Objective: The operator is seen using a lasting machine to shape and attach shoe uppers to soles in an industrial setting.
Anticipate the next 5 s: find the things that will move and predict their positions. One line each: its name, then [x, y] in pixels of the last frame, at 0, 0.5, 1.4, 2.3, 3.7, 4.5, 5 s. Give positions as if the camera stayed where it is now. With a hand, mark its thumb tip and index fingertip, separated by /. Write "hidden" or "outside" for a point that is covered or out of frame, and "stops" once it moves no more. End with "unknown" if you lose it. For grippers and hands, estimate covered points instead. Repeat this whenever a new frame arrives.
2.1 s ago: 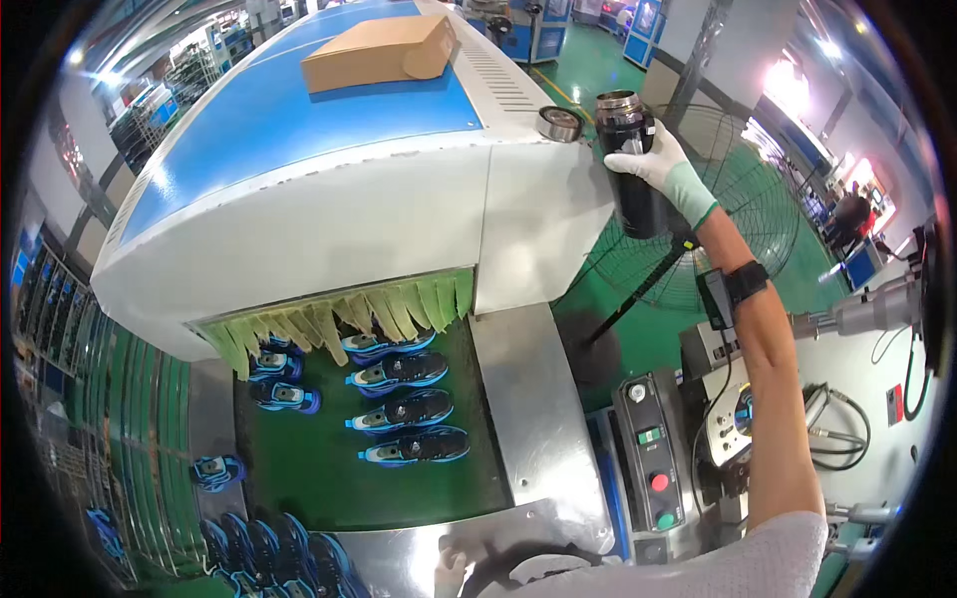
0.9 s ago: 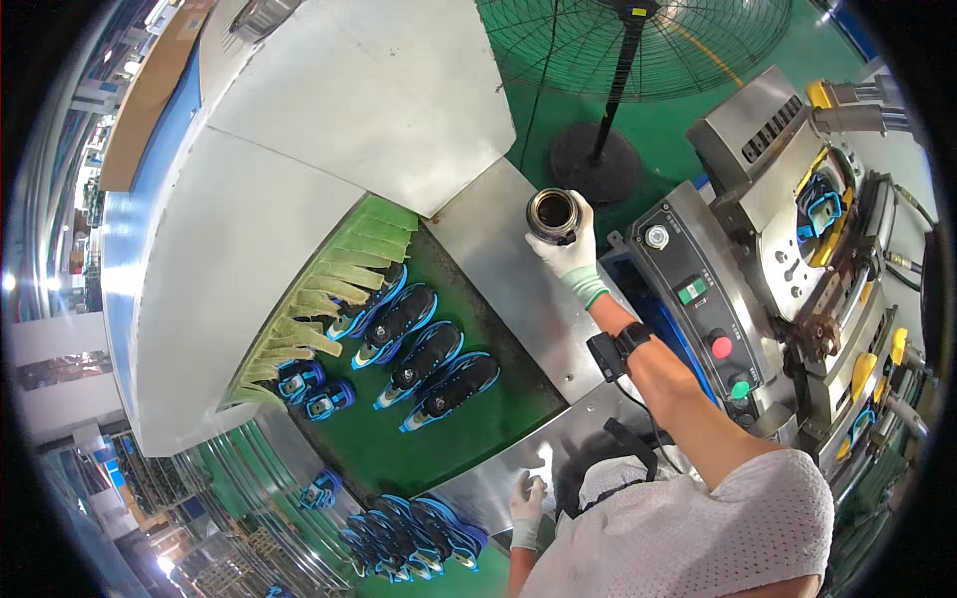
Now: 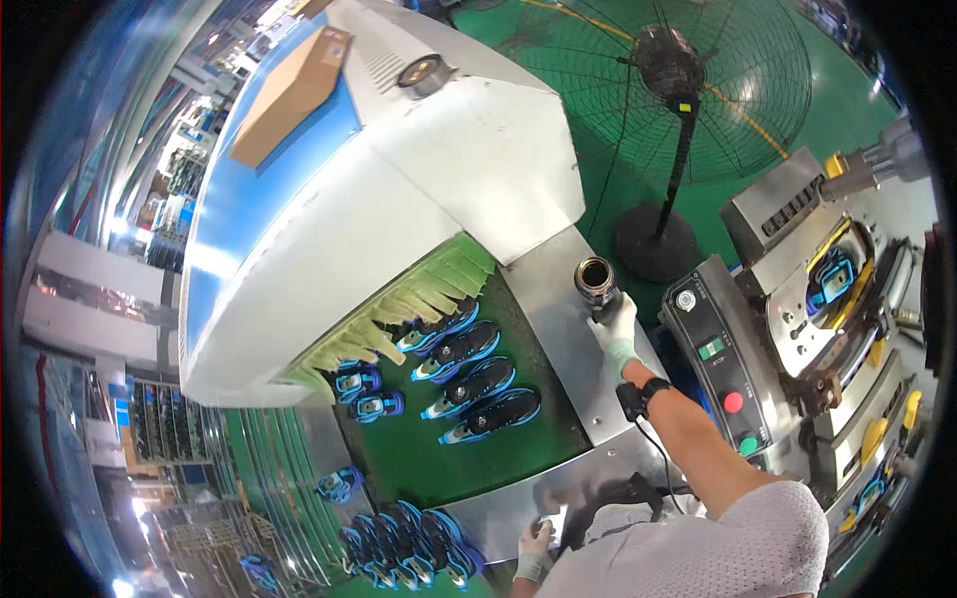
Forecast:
black and blue sneaker: [377, 407] [377, 407] [385, 408] outside [871, 465] hidden hidden
black and blue sneaker: [870, 495] [870, 495] [870, 495] [870, 495] [678, 527] [641, 481] [641, 481]
black and blue sneaker: [490, 416] [490, 416] [490, 416] [490, 416] [490, 416] [498, 428] [517, 447]
left hand: [548, 522]/[539, 518] [548, 507]/[540, 498] [371, 405]/[367, 403] [771, 576]/[795, 569] [638, 549]/[638, 517] [550, 446]/[544, 419] [519, 456]/[511, 437]
right hand: [604, 300]/[611, 291] [659, 472]/[668, 446] [648, 548]/[666, 535] [719, 588]/[727, 567] [868, 459]/[864, 465] [753, 514]/[788, 488] [662, 539]/[688, 515]

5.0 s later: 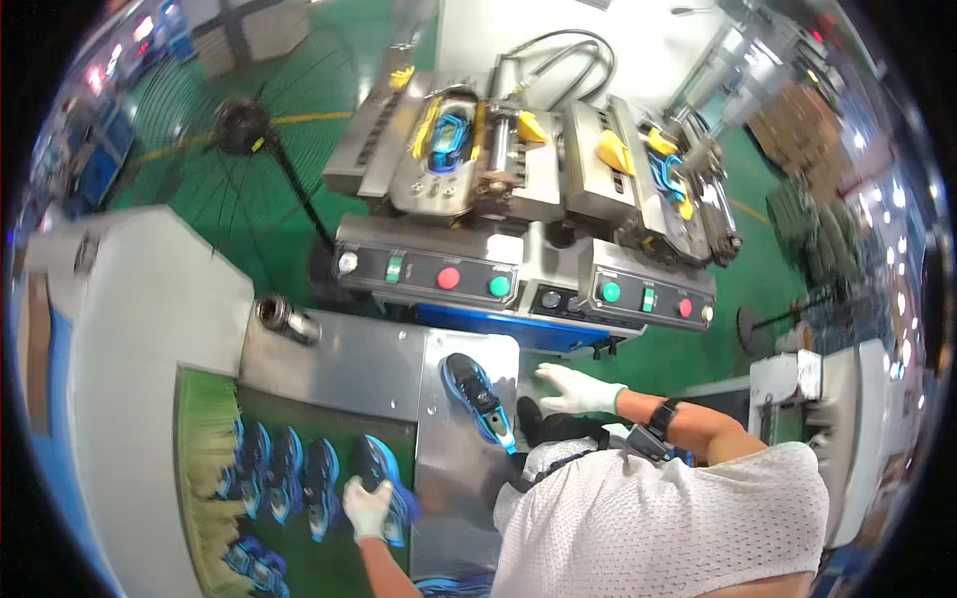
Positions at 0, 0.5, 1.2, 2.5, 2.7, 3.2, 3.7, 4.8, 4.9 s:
black and blue sneaker: [478, 398] [478, 398] [478, 398] [478, 398] [478, 398] [477, 397] [529, 404] [786, 486] [792, 475]
black and blue sneaker: [384, 484] [513, 333] [631, 242] [452, 142] [444, 125] stops
black and blue sneaker: [447, 138] [447, 138] [436, 137] [429, 430] [431, 438] [440, 421] [474, 398] [790, 418] [789, 413]
left hand: [385, 485]/[364, 480] [465, 299]/[454, 274] [439, 131]/[418, 114] [465, 442]/[436, 456] [466, 446]/[433, 464] [481, 437]/[435, 442] [500, 430]/[463, 415] [785, 426]/[791, 402] [777, 428]/[782, 406]
right hand: [547, 404]/[540, 372] [576, 317]/[520, 322] [668, 263]/[638, 250] [433, 124]/[440, 128] [451, 233]/[449, 181] [488, 416]/[478, 370] [536, 405]/[547, 376] [799, 474]/[806, 482] [802, 473]/[810, 479]

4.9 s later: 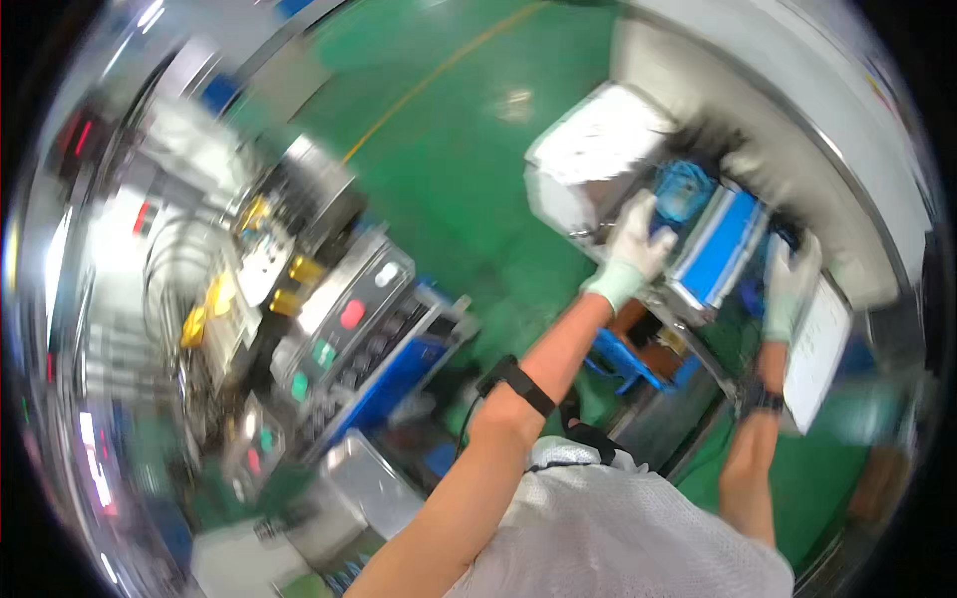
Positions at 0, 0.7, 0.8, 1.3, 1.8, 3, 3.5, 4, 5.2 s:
black and blue sneaker: [282, 209] [282, 209] [282, 209] [282, 209] [282, 209] [282, 209] [325, 218] [301, 281] [377, 475]
black and blue sneaker: outside outside outside outside [398, 556] [395, 262] [413, 278] [332, 235] [303, 200]
left hand: [672, 237]/[653, 200] [437, 597]/outside outside outside [393, 561]/[387, 558] [291, 238]/[280, 237] [336, 221]/[313, 223] [286, 317]/[289, 305] [373, 512]/[366, 516]
right hand: [785, 245]/[811, 236] [495, 411]/[492, 394] [497, 403]/[498, 386] [428, 414]/[427, 403] [404, 550]/[386, 537] [407, 283]/[416, 266] [417, 309]/[439, 286] [346, 244]/[355, 233] [380, 339]/[347, 320]

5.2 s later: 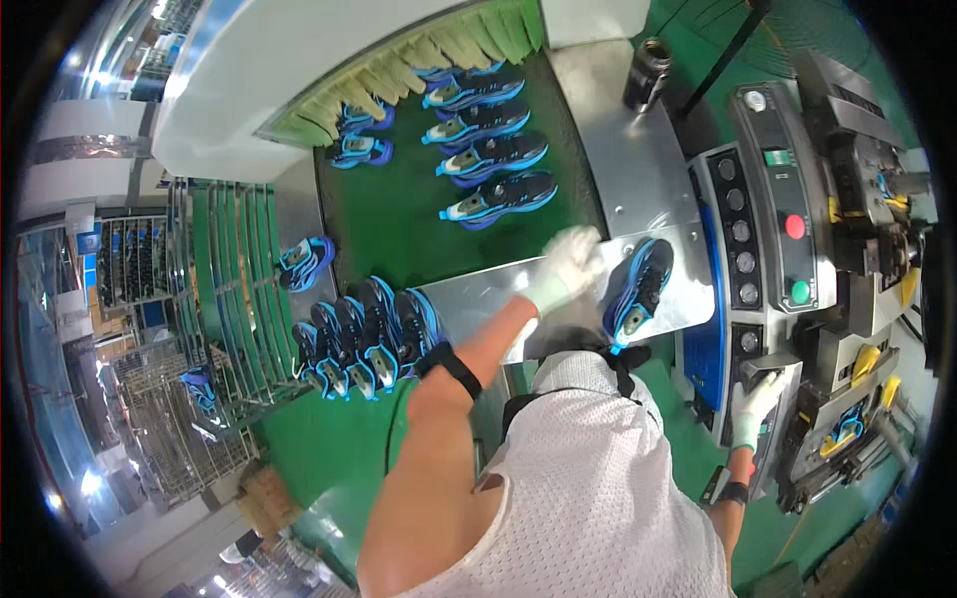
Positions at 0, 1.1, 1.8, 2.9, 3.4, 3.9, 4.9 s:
black and blue sneaker: [639, 292] [639, 292] [639, 292] [639, 292] [639, 292] [639, 292] [685, 453]
black and blue sneaker: [887, 197] [887, 197] [854, 188] [662, 200] [604, 268] [607, 262] [706, 414]
black and blue sneaker: [499, 199] [692, 292] [818, 403] [836, 189] [851, 201] [858, 170] [858, 170]
left hand: [596, 269]/[588, 236] [742, 294]/[754, 255] [835, 175]/[828, 147] [599, 214]/[585, 204] [594, 314]/[572, 280] [601, 310]/[581, 270] [656, 407]/[666, 384]
right hand: [742, 380]/[777, 367] [738, 334]/[711, 318] [813, 458]/[817, 411] [839, 177]/[841, 183] [841, 185]/[845, 174] [722, 287]/[756, 256] [676, 458]/[689, 462]

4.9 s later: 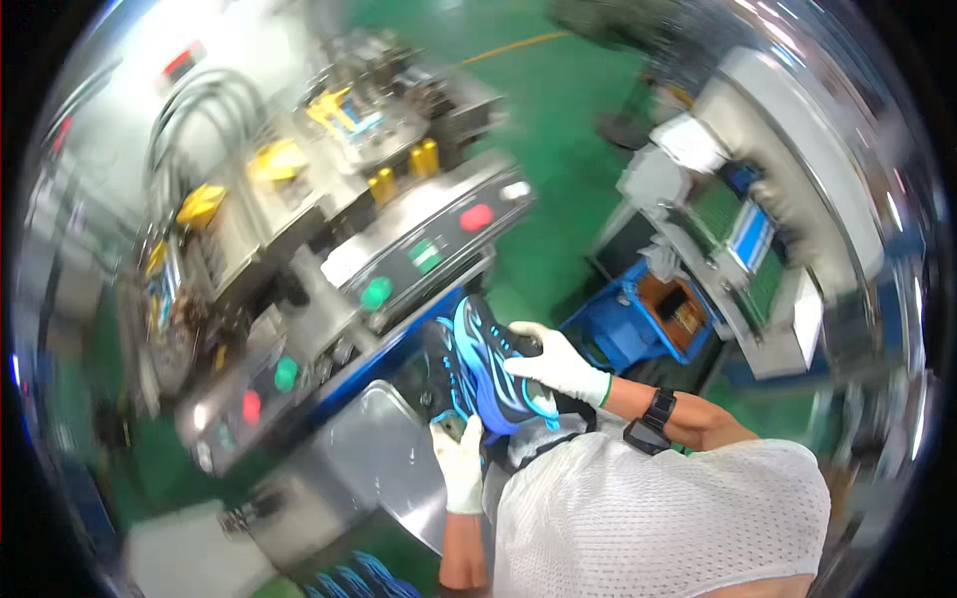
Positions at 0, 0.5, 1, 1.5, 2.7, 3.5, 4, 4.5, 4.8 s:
black and blue sneaker: [501, 363] [774, 276] [781, 244] hidden hidden hidden hidden hidden hidden
black and blue sneaker: [449, 377] [719, 210] [729, 192] hidden hidden hidden hidden hidden hidden
black and blue sneaker: [374, 107] [374, 107] [374, 107] [374, 107] [374, 107] [374, 107] [369, 150] [380, 203] [388, 391]
black and blue sneaker: outside outside outside outside [450, 551] [513, 212] [549, 215] [429, 134] [385, 151]
left hand: [476, 420]/[455, 411] [699, 239]/[685, 220] [709, 218]/[698, 188] [403, 511]/[404, 509] [434, 573]/[428, 573] [377, 180]/[355, 168] [374, 153]/[359, 154] [368, 249]/[347, 241] [394, 437]/[375, 432]
right hand: [512, 365]/[515, 327] [772, 282]/[786, 279] [769, 237]/[791, 235] [550, 336]/[534, 316] [449, 551]/[414, 541] [572, 201]/[522, 204] [591, 209]/[567, 217] [438, 115]/[433, 125] [374, 151]/[391, 140]

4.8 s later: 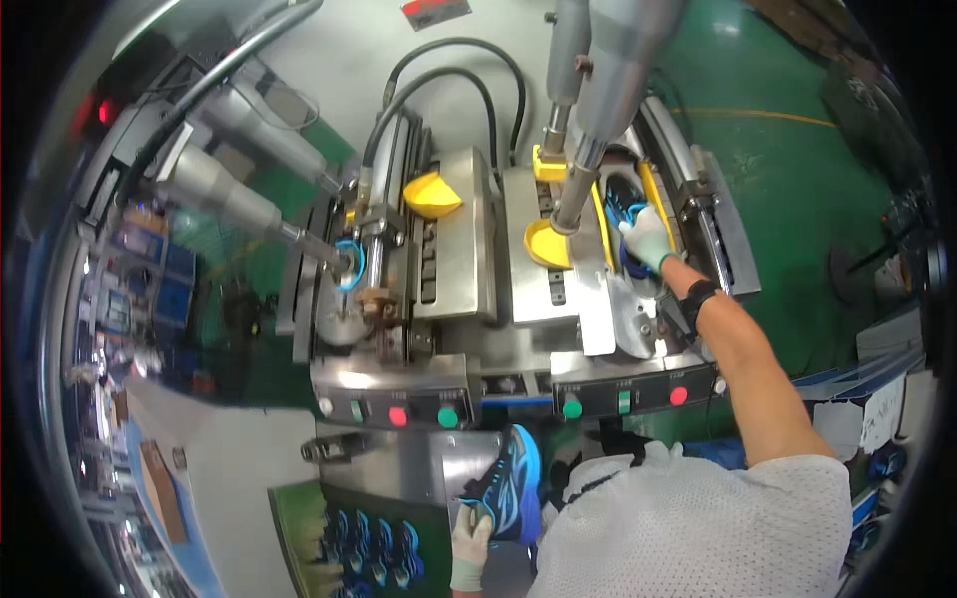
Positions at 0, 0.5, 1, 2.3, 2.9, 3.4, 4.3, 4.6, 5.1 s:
black and blue sneaker: [505, 484] [476, 480] [481, 489] stops
black and blue sneaker: [350, 265] [350, 265] [350, 265] [350, 265] [379, 264] [354, 349] [449, 512] [451, 514] [466, 491]
black and blue sneaker: [630, 221] [625, 233] [655, 205] [655, 205] [655, 205] [655, 205] hidden hidden hidden
black and blue sneaker: [407, 553] [407, 553] [394, 549] [542, 393] [556, 370] [419, 342] [408, 232] [359, 311] [359, 311]
left hand: [485, 516]/[474, 497] [507, 495]/[479, 494] [410, 543]/[392, 539] [366, 395]/[335, 372] [372, 266]/[363, 260] [330, 378]/[330, 369] [482, 521]/[452, 526] [482, 521]/[461, 527] [502, 505]/[467, 507]
right hand: [620, 221]/[641, 214] [596, 300]/[609, 257] [611, 426]/[601, 391] [581, 437]/[545, 391] [588, 432]/[573, 368] [461, 357]/[460, 328] [484, 203]/[481, 202] [411, 388]/[381, 365] [500, 470]/[490, 441]

